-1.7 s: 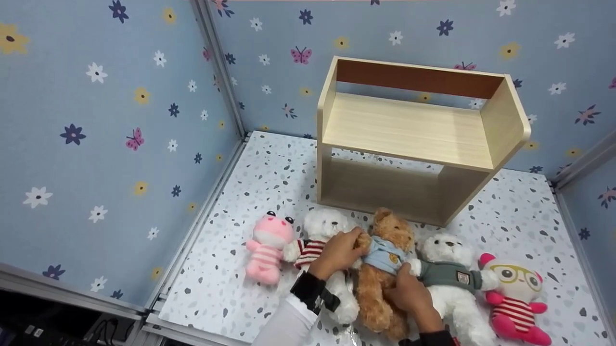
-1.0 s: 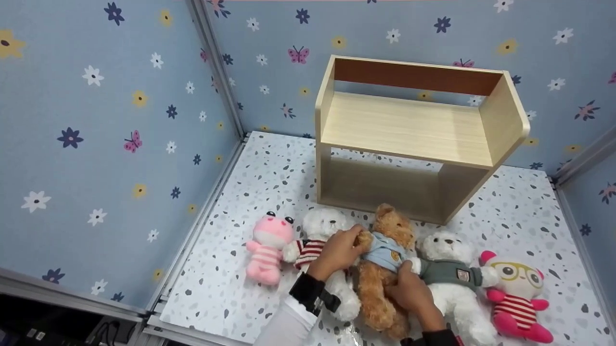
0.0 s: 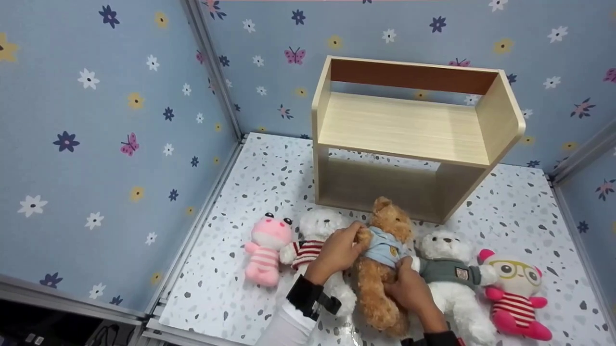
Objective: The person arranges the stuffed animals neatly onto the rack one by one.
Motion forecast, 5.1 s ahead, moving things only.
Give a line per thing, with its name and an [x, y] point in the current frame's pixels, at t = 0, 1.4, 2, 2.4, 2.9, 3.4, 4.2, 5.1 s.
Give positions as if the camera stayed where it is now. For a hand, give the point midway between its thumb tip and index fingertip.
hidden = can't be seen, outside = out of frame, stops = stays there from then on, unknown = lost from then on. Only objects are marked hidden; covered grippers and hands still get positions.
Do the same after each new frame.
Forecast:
brown teddy bear in light blue shirt: [383, 252] [383, 244] [383, 242] [383, 241] [382, 240] [380, 238] stops
right hand: [383, 271] [383, 265] [383, 264] [383, 263] [382, 263] [381, 261] stops

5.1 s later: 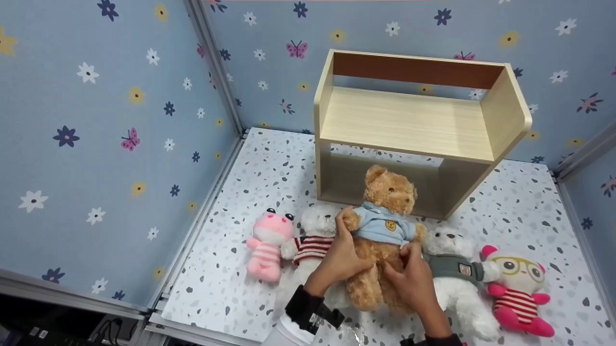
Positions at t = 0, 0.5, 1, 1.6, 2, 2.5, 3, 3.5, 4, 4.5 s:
right hand: [386, 254] [386, 251] [385, 248] [386, 245] [387, 246] [388, 244] stops

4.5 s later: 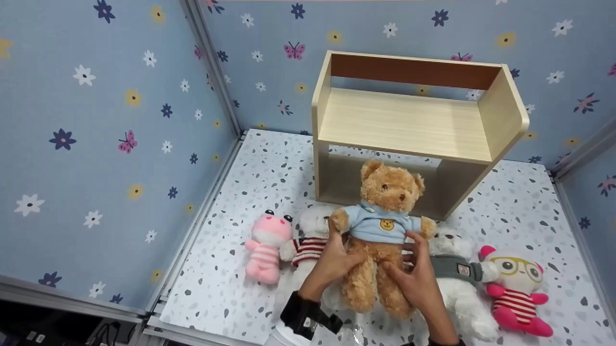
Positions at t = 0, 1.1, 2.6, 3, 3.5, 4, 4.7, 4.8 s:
brown teddy bear in light blue shirt: [381, 228] [387, 224] [381, 219] [382, 217] [382, 215] stops
left hand: [341, 227] [350, 218] [348, 209] stops
right hand: [388, 242] [394, 238] [389, 233] [389, 229] [388, 225] [385, 221] [383, 213] [383, 213]

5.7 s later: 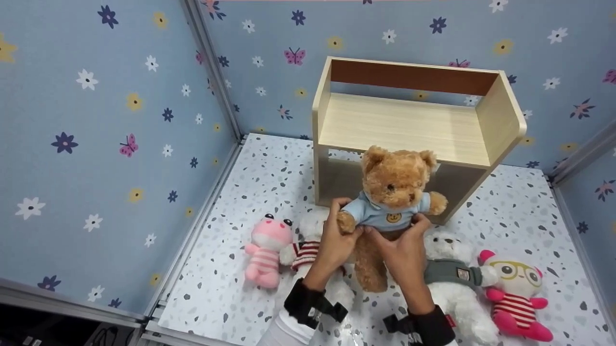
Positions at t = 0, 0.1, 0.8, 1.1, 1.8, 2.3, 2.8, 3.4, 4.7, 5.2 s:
brown teddy bear in light blue shirt: [390, 217] [390, 217] [396, 217] [397, 216] [399, 215] [401, 216] [402, 216] [409, 216] stops
left hand: [352, 210] [352, 210] [357, 211] [356, 208] [361, 207] [365, 208] [365, 205] [359, 199] [314, 116] [318, 111]
right hand: [383, 216] [383, 216] [388, 213] [390, 212] [396, 212] [398, 212] [400, 214] [406, 214] stops

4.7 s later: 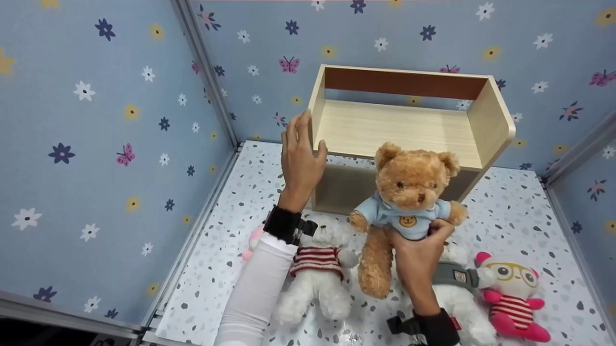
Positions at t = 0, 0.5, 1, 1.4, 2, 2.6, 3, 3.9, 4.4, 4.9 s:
brown teddy bear in light blue shirt: [405, 220] [406, 219] [404, 217] [405, 216] [406, 214] [409, 203] [409, 197] [415, 177] [421, 157] [421, 143]
right hand: [400, 219] [401, 218] [398, 215] [398, 215] [399, 213] [404, 202] [403, 194] [410, 176] [416, 154] [415, 139]

